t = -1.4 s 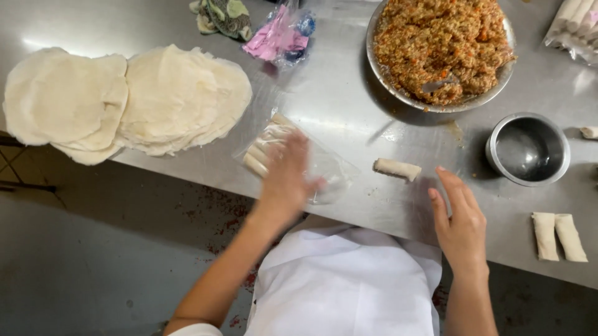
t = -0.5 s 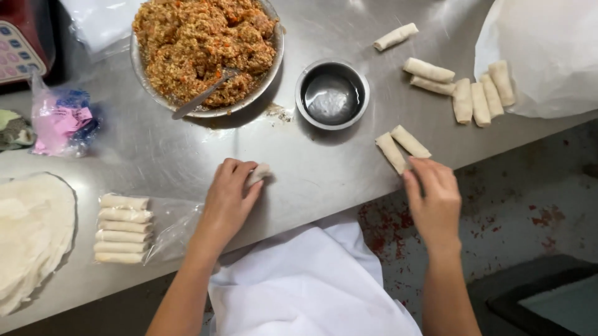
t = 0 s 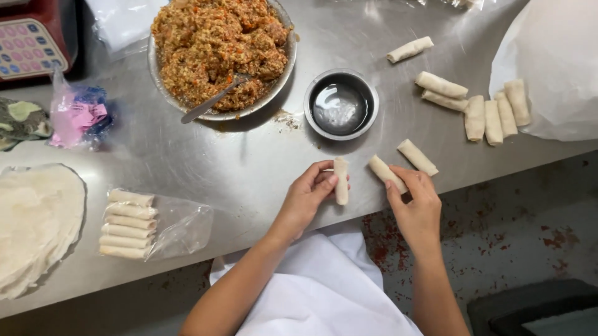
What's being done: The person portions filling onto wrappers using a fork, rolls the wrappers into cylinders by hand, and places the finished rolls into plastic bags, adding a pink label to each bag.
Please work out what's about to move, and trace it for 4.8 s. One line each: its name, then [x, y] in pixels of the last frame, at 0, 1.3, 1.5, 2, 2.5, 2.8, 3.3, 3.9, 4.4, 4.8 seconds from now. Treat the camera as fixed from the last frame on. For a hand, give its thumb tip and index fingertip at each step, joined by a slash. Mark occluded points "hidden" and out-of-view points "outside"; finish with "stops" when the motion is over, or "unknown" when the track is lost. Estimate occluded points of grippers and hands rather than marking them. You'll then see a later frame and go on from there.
spring roll: [341, 180] [330, 196] [322, 197] [291, 201] [319, 194] [311, 197] [310, 194] [258, 198] [271, 210] [252, 241]
spring roll: [387, 175] [342, 190] [333, 192] [300, 192] [333, 186] [323, 191] [323, 187] [268, 189] [285, 198] [268, 224]
spring roll: [418, 158] [355, 168] [340, 178] [309, 182] [343, 176] [331, 183] [331, 177] [274, 178] [293, 186] [276, 210]
spring roll: [442, 85] [442, 85] [442, 85] [434, 85] [350, 158] [332, 164] [335, 162] [279, 167] [296, 175] [277, 200]
spring roll: [410, 49] [410, 49] [410, 49] [410, 49] [410, 49] [410, 49] [410, 49] [403, 53] [304, 163] [276, 183]
left hand: [335, 175]/[339, 162] [327, 157]/[336, 139] [325, 157]/[334, 140] [289, 162]/[290, 139] [325, 157]/[324, 132] [318, 157]/[321, 129] [312, 153]/[317, 129] [241, 158]/[246, 137] [262, 169]/[265, 152] [241, 202]/[245, 174]
right hand: [388, 182]/[391, 166] [364, 181]/[365, 162] [342, 197]/[342, 179] [446, 96]/[449, 82] [355, 174]/[355, 149] [342, 189]/[338, 162] [343, 181]/[341, 155] [420, 59]/[412, 47] [301, 173]/[293, 149] [264, 205]/[255, 186]

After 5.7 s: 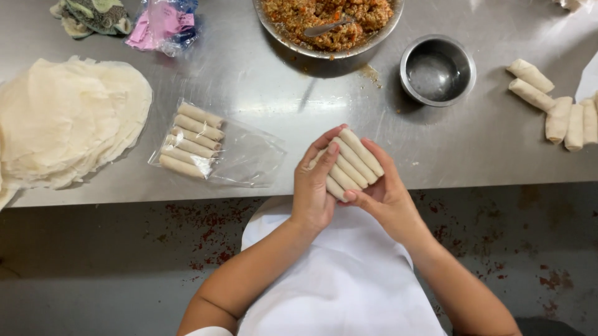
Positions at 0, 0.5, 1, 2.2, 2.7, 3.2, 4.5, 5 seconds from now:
clear plastic bag of rolls: [213, 146] [213, 146] [206, 142] [211, 145] [218, 148] [207, 147] [196, 137] [219, 138]
spring roll: [335, 189] [330, 168] [264, 194] [308, 176] [312, 175] [283, 173] [217, 174] hidden
spring roll: [343, 178] [341, 161] [267, 186] [319, 172] [324, 170] [293, 169] [222, 164] hidden
spring roll: [351, 171] [351, 157] [270, 179] [330, 170] [334, 167] [303, 168] [227, 156] hidden
spring roll: [357, 161] [361, 154] [274, 174] [341, 169] [345, 164] [313, 165] [232, 149] hidden
spring roll: [362, 152] [366, 148] [268, 165] [349, 164] [353, 159] [319, 162] [223, 133] hidden
left hand: [338, 143]/[339, 126] [274, 167]/[276, 143] [246, 145]/[250, 132] [255, 162]/[239, 178] [265, 217]/[249, 213] [244, 159]/[246, 153] [241, 171]/[251, 159] [233, 178]/[218, 146]
right hand: [351, 194]/[370, 139] [347, 179]/[374, 140] [276, 193]/[272, 152] [333, 195]/[360, 162] [337, 189]/[362, 155] [305, 191]/[328, 157] [241, 178]/[240, 141] [249, 159]/[230, 131]

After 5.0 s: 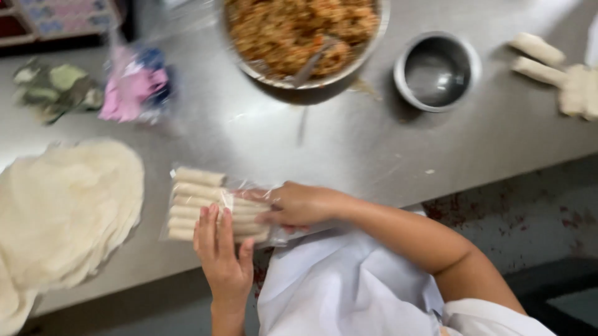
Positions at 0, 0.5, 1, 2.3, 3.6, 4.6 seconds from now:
clear plastic bag of rolls: [224, 207] [235, 216] [265, 224] [218, 217] [232, 204] [262, 197]
spring roll: hidden hidden hidden hidden [246, 235] [278, 229]
spring roll: hidden hidden hidden hidden [247, 224] [278, 218]
spring roll: hidden hidden hidden hidden [249, 214] [280, 208]
spring roll: hidden hidden hidden hidden [250, 204] [281, 199]
spring roll: hidden hidden hidden hidden [249, 194] [282, 190]
spring roll: [537, 49] [537, 49] [550, 37] [354, 196] [249, 182] [281, 179]
left hand: [249, 242]/[225, 214] [284, 238]/[252, 200] [295, 229]/[285, 194] [281, 217]/[289, 194] [191, 221]/[185, 206] [200, 220]/[193, 203]
right hand: [261, 220]/[233, 191] outside [548, 57]/[550, 44] [373, 207]/[363, 188] [299, 212]/[283, 195] [339, 223]/[303, 216]

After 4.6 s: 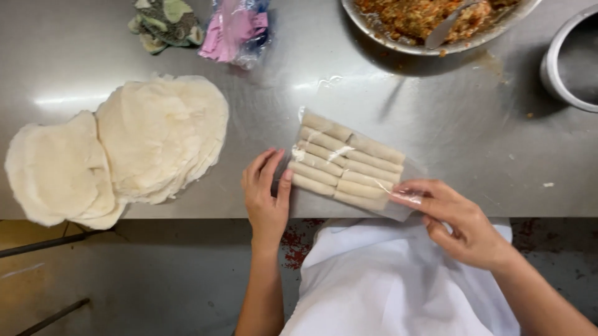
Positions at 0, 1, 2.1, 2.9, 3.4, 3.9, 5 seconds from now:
clear plastic bag of rolls: [351, 164] [357, 164] outside outside outside outside [438, 241]
left hand: [284, 171]/[280, 153] [264, 172]/[260, 151] [229, 83]/[234, 59] [234, 72]/[229, 51] [237, 71]/[227, 51] [219, 67]/[209, 46] [282, 69]/[293, 54]
right hand: [430, 214]/[392, 196] [446, 198]/[408, 183] outside outside outside outside [493, 200]/[468, 226]

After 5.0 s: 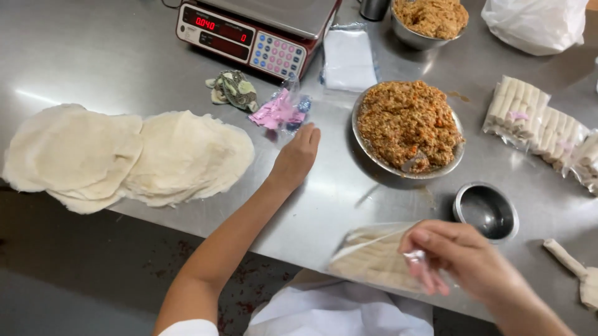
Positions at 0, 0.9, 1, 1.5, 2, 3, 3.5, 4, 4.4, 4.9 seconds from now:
clear plastic bag of rolls: [388, 257] [368, 221] [368, 221] [368, 221] [368, 221] [369, 218] [368, 217] [368, 218] [366, 219] [363, 221]
spring roll: hidden [353, 248] [353, 248] [353, 248] [353, 248] [353, 242] [356, 255] [347, 257] [346, 259] [341, 262]
spring roll: hidden [363, 242] [363, 242] [363, 242] [363, 242] [362, 235] [363, 246] [357, 249] [355, 251] [351, 252]
spring roll: hidden [380, 225] [380, 225] [380, 225] [380, 225] hidden hidden [383, 235] stops
pink paper label: hidden hidden hidden [359, 192] [391, 289] [383, 241] [373, 217] [373, 219] [369, 221] [367, 222]
left hand: [301, 142]/[313, 136] [298, 125]/[298, 128] [300, 123]/[299, 127] [346, 200]/[348, 194] [380, 282]/[382, 277] [394, 271]/[396, 266] [349, 232]/[357, 220] [343, 215]/[343, 203] [357, 231]/[349, 207] [360, 237]/[352, 209]
right hand: [420, 232]/[405, 252] [413, 271]/[396, 267] [414, 271]/[396, 267] [416, 262]/[394, 253] [413, 297]/[396, 285] [420, 256]/[377, 260] [414, 265]/[394, 248] [377, 283]/[375, 276] [381, 293]/[375, 265] [373, 298]/[374, 265]

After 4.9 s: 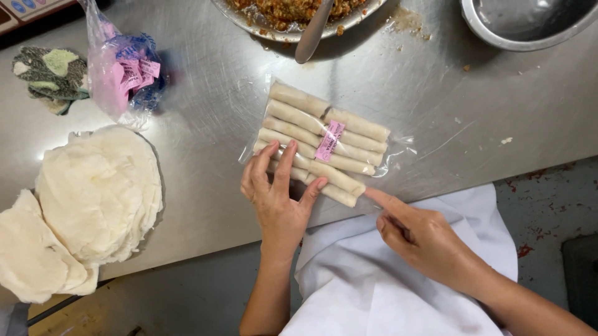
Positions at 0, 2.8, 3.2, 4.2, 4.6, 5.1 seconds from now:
thin round wrapper: [99, 191] [99, 191] [99, 191] [86, 175] [94, 159] [92, 193]
left hand: [324, 178]/[293, 146] [327, 216]/[333, 200] [66, 230]/[52, 220] [99, 209]/[52, 192] [106, 191]/[60, 176] [118, 219]/[93, 201]
right hand: [384, 225]/[370, 184] outside [353, 213]/[341, 199] [350, 218]/[339, 204] [355, 219]/[343, 207] [356, 216]/[343, 204]

